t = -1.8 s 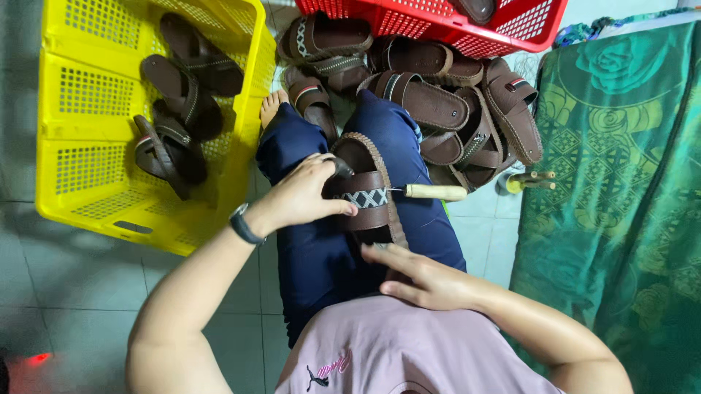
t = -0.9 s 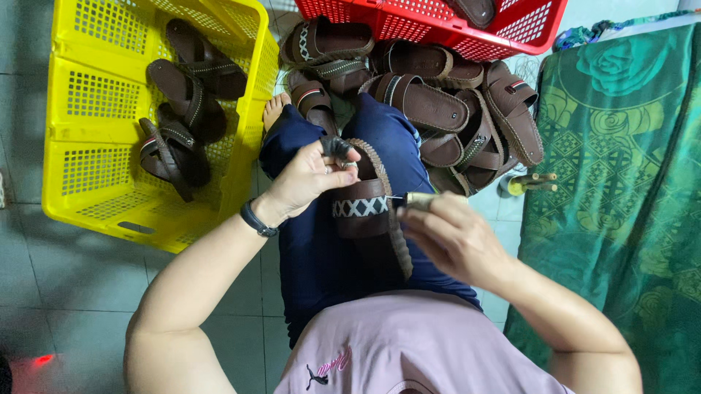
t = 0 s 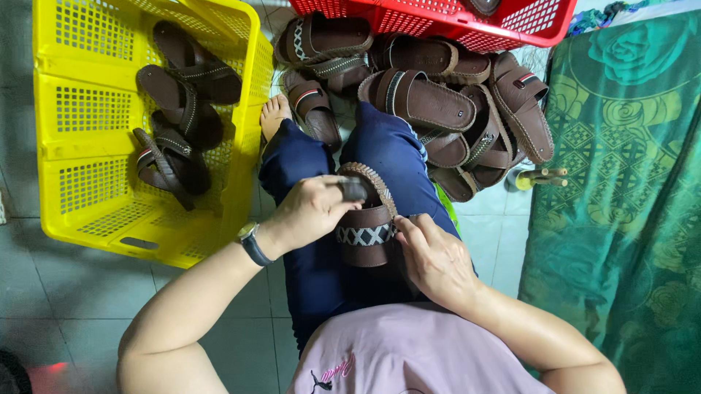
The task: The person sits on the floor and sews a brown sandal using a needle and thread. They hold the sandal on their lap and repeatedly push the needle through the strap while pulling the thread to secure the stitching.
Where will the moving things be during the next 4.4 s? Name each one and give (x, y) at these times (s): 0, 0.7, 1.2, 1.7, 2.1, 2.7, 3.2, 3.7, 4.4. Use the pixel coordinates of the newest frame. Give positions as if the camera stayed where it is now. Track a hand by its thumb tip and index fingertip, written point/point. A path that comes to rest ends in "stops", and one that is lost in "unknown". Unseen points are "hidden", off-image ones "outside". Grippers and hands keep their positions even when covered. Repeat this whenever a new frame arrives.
wooden-handled stitching awl: (405, 224) (418, 241) (428, 253) (422, 235) (415, 239) (404, 245) (400, 219) stops
thin sewing thread: hidden (414, 219) (413, 215) (396, 220) (323, 202) hidden hidden hidden hidden
left hand: (358, 199)/(360, 202) (335, 203)/(340, 217) (314, 209)/(321, 221) (324, 211)/(330, 224) (254, 179)/(267, 185) (336, 224)/(347, 239) (247, 160)/(241, 148) (389, 249)/(382, 215) (338, 217)/(325, 216)
right hand: (401, 237)/(398, 219) (456, 266)/(416, 250) (442, 247)/(410, 228) (409, 234)/(400, 227) (534, 218)/(557, 222) (402, 222)/(381, 208) (412, 224)/(391, 208) (420, 232)/(388, 214) (398, 233)/(394, 217)

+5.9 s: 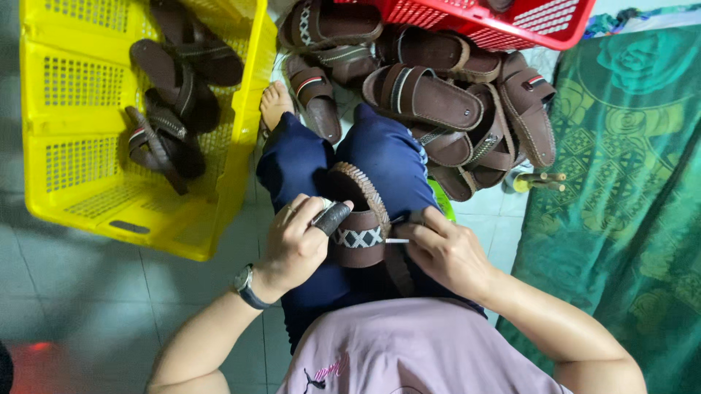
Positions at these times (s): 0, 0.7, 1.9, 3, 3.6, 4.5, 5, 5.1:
wooden-handled stitching awl: (405, 241) (442, 233) hidden (397, 222) (386, 276) (438, 222) (399, 232) (399, 223)
left hand: (322, 211)/(329, 226) (330, 212)/(314, 212) (386, 254)/(381, 213) (368, 196)/(354, 205) (329, 202)/(333, 216) (328, 202)/(306, 202) (297, 159)/(315, 181) (282, 144)/(299, 174)
right hand: (407, 237)/(402, 235) (415, 242)/(412, 205) (419, 233)/(390, 216) (397, 234)/(397, 211) (394, 284)/(369, 276) (402, 228)/(401, 188) (403, 210)/(373, 199) (396, 225)/(376, 197)

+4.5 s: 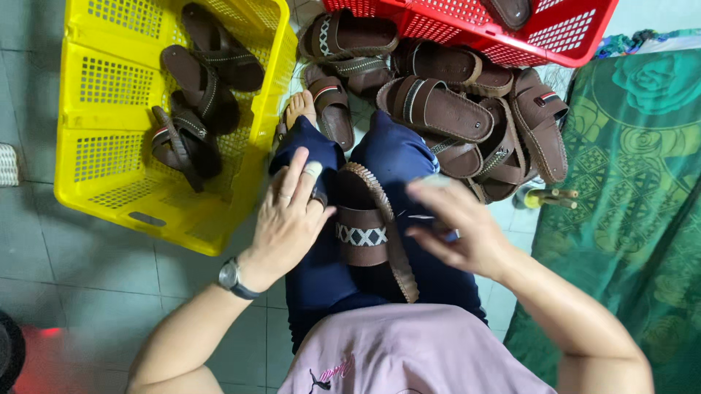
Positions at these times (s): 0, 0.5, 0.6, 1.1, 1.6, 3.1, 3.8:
wooden-handled stitching awl: (442, 228) (404, 235) (404, 226) hidden hidden hidden (443, 263)
thin sewing thread: hidden (345, 203) (335, 194) hidden hidden (414, 217) hidden
left hand: (336, 204)/(316, 203) (309, 161)/(325, 183) (296, 145)/(311, 175) (381, 265)/(379, 209) (402, 250)/(390, 195) (354, 216)/(363, 202) (336, 205)/(345, 215)
right hand: (408, 232)/(407, 193) (409, 214)/(380, 202) (402, 228)/(383, 201) (427, 229)/(392, 214) (405, 235)/(390, 217) (481, 242)/(445, 213) (416, 268)/(414, 276)

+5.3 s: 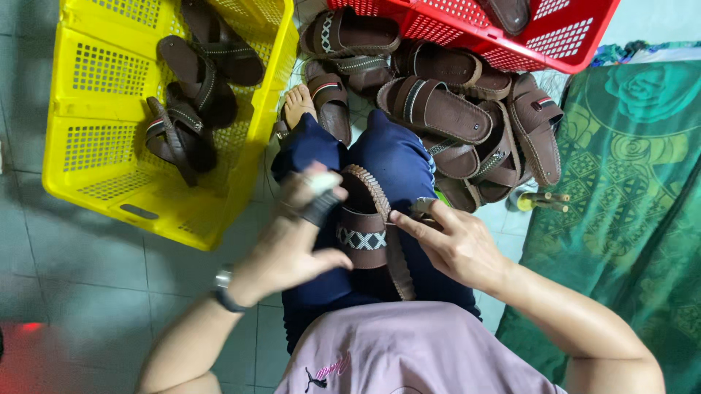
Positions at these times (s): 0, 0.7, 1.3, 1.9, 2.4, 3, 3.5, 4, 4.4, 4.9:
brown sandal with white X-pattern strap: (368, 238) (371, 238) (374, 239) (375, 236) (371, 235) (372, 236) (370, 234) (374, 231) (374, 222) (368, 230)
wooden-handled stitching awl: hidden (400, 229) (403, 227) (389, 260) (396, 252) (404, 243) (405, 215) (401, 216) (398, 217) (395, 219)
left hand: (352, 262)/(345, 193) (348, 221)/(335, 210) (375, 207)/(369, 206) (350, 204)/(355, 213) (280, 183)/(301, 179) (340, 212)/(361, 237) (278, 156)/(278, 139) (375, 254)/(369, 192) (390, 249)/(365, 198) (367, 218)/(374, 218)
right hand: (420, 230)/(393, 217) (401, 235)/(398, 218) (398, 237)/(400, 215) (395, 275)/(389, 272) (533, 219)/(543, 220) (410, 217)/(385, 202) (420, 222)/(396, 204) (423, 221)/(399, 210) (407, 226)/(383, 206) (398, 226)/(394, 209)

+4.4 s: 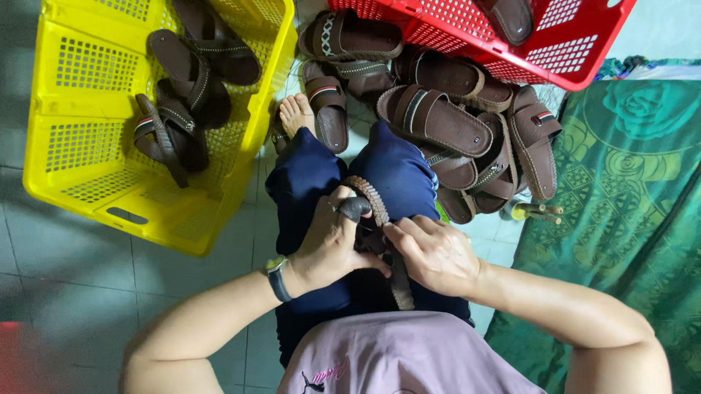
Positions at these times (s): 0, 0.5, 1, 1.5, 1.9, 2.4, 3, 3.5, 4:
brown sandal with white X-pattern strap: (375, 242) (370, 254) stops
wooden-handled stitching awl: (400, 239) (396, 240) (397, 252) (399, 264) (451, 306) (458, 258) (408, 250) (400, 243) (393, 237)
thin sewing thread: hidden hidden hidden hidden (406, 250) (380, 230) (346, 203) (356, 218) (365, 231)
left hand: (390, 270)/(366, 218) (370, 244)/(377, 244) (365, 227)/(360, 222) (336, 222)/(345, 234) (328, 222)/(336, 232) (338, 222)/(328, 208) (313, 136)/(321, 153) (363, 268)/(359, 218) (358, 243)/(341, 235)
right hand: (407, 245)/(383, 225) (399, 248)/(395, 231) (422, 251)/(398, 228) (398, 279)/(400, 288) (429, 303)/(417, 308) (423, 252)/(421, 217) (414, 228)/(380, 215) (421, 246)/(387, 229) (394, 249)/(391, 231)

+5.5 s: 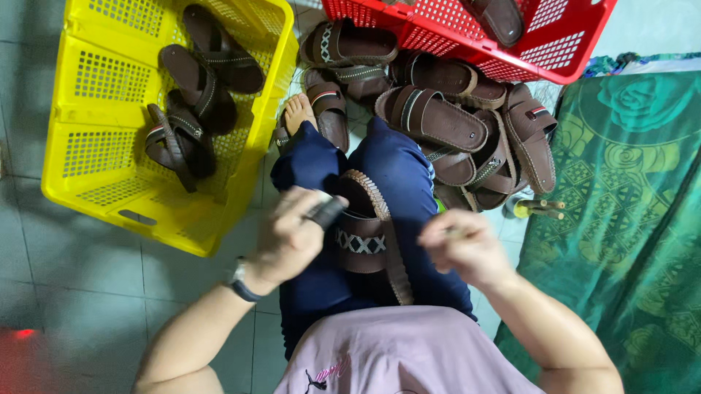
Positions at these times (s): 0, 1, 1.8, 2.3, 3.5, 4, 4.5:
wooden-handled stitching awl: hidden (400, 225) hidden hidden hidden (411, 235) (500, 230)
thin sewing thread: hidden (293, 240) hidden hidden (413, 214) (383, 215) (352, 216)
left hand: (326, 202)/(336, 205) (271, 148)/(284, 181) (380, 255)/(373, 199) (393, 249)/(369, 199) (361, 215)/(359, 200) (342, 213)/(359, 201) (305, 205)/(310, 201)
right hand: (438, 246)/(425, 237) (403, 216)/(377, 199) (432, 223)/(397, 208) (415, 228)/(378, 207) (485, 230)/(441, 202) (400, 246)/(421, 252) (489, 236)/(485, 229)

